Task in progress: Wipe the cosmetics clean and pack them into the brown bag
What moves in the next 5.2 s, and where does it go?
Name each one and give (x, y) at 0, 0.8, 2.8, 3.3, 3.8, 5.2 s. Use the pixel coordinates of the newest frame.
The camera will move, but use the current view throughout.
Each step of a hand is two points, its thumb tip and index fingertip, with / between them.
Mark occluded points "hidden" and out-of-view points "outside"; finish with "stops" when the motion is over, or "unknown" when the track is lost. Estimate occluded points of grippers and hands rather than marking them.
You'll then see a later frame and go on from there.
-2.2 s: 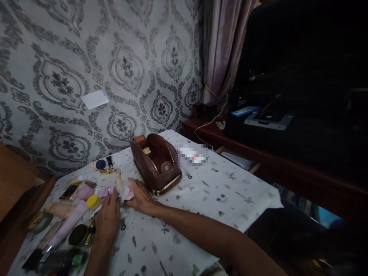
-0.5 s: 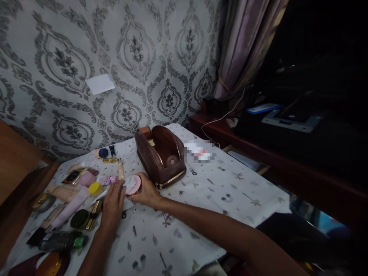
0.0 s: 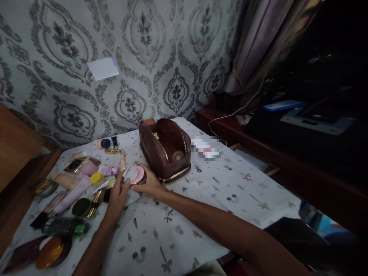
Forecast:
round cosmetic jar with pink lid: (137, 176) (133, 185) (135, 177) (132, 176) (132, 178) (134, 180)
white cleaning wipe: (129, 178) (126, 187) hidden (122, 184) (122, 191) (125, 197)
right hand: (130, 189)/(136, 164) (128, 198)/(126, 170) (129, 191)/(133, 165) (130, 182)/(130, 170) (132, 181)/(129, 170) (135, 171)/(132, 177)

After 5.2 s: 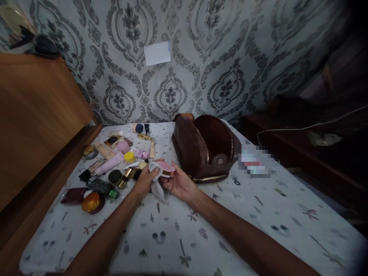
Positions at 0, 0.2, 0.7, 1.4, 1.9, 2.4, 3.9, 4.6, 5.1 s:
white cleaning wipe: (156, 182) (156, 178) (154, 180) (156, 180) (157, 179) (156, 182) (153, 184) (153, 178) (160, 170)
left hand: (160, 168)/(164, 161) (161, 167)/(158, 157) (151, 159)/(160, 160) (158, 164)/(161, 160) (163, 169)/(160, 160) (160, 166)/(166, 164) (156, 165)/(154, 160) (152, 170)/(154, 152) (156, 172)/(166, 159)

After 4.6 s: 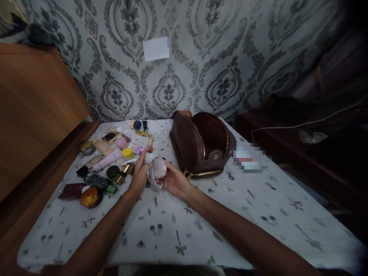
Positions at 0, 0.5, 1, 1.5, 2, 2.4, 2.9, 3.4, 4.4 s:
round cosmetic jar with pink lid: (159, 168) (161, 166) (164, 165) (156, 173) (166, 162) (167, 165) (166, 162) (167, 162) (165, 156)
white cleaning wipe: (151, 173) (158, 165) (157, 169) (150, 165) (159, 168) (156, 167) (155, 182) (156, 179) (157, 176)
left hand: (150, 165)/(152, 148) (154, 167)/(163, 154) (159, 165)/(163, 162) (149, 162)/(155, 152) (159, 164)/(161, 154) (157, 162)/(155, 159) (167, 166)/(157, 167) (165, 164)/(157, 161) (162, 161)/(156, 157)
right hand: (162, 160)/(158, 162) (164, 158)/(159, 161) (169, 155)/(160, 160) (161, 165)/(155, 167) (166, 166)/(165, 159) (157, 176)/(165, 153) (158, 176)/(166, 150) (157, 175)/(166, 148) (163, 165)/(172, 144)

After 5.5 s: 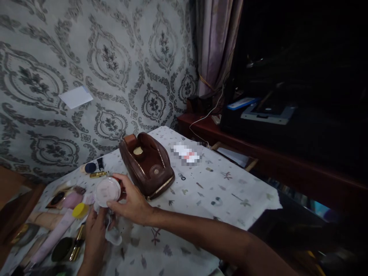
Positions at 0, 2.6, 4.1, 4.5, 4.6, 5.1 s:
round cosmetic jar with pink lid: (109, 192) hidden (141, 146) (145, 147) stops
right hand: (106, 206)/(110, 175) (138, 152)/(140, 147) (136, 141)/(135, 140) (149, 129)/(145, 130) (155, 134)/(150, 133) (158, 145)/(154, 141)

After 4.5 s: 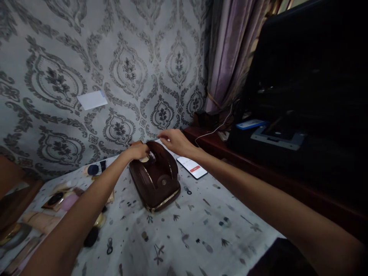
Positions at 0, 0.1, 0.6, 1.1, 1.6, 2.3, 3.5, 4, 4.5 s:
left hand: (148, 155)/(148, 154) (144, 149)/(149, 150) (149, 155)/(146, 153) (153, 157)/(150, 153) (154, 156)/(152, 152) (135, 193)/(137, 196) (69, 238)/(75, 235) (63, 204)/(58, 197) (50, 194)/(48, 193)
right hand: (162, 139)/(157, 138) (167, 144)/(162, 142) (169, 155)/(165, 150) (167, 160)/(162, 152) (168, 161)/(161, 153) (160, 174)/(152, 169) (101, 234)/(92, 231) (103, 233)/(93, 233) (103, 231)/(94, 232)

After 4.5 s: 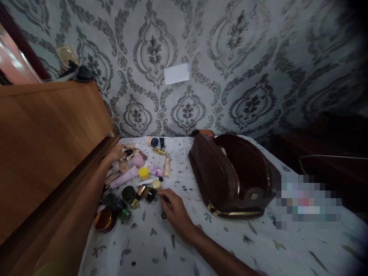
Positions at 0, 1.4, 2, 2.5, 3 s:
white cleaning wipe: hidden (164, 201) (195, 221) (185, 215) (189, 211)
frosted jar with gold lid: hidden hidden hidden (178, 219) (189, 201)
right hand: (162, 200)/(155, 196) (158, 206)/(159, 184) (170, 230)/(172, 207) (178, 241)/(179, 202) (193, 219)/(188, 196)

